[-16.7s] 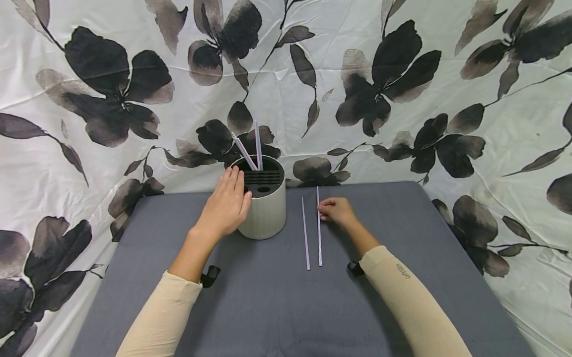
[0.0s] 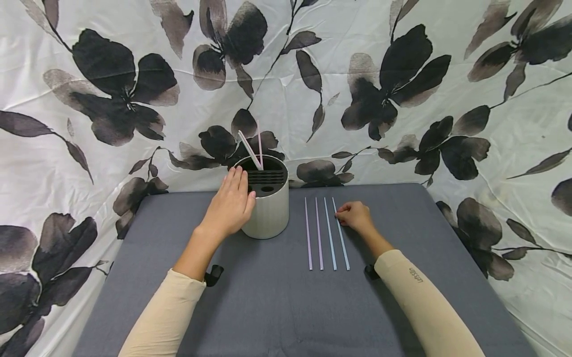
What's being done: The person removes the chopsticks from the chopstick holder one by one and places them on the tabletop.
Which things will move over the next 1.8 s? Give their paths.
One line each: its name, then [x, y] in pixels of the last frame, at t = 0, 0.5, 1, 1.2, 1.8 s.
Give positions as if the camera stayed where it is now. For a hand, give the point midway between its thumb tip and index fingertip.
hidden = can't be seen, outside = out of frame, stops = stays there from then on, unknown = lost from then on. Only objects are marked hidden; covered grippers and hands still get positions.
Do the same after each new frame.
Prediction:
right hand: [344, 214] [343, 212] [325, 193] [316, 183] [283, 155]

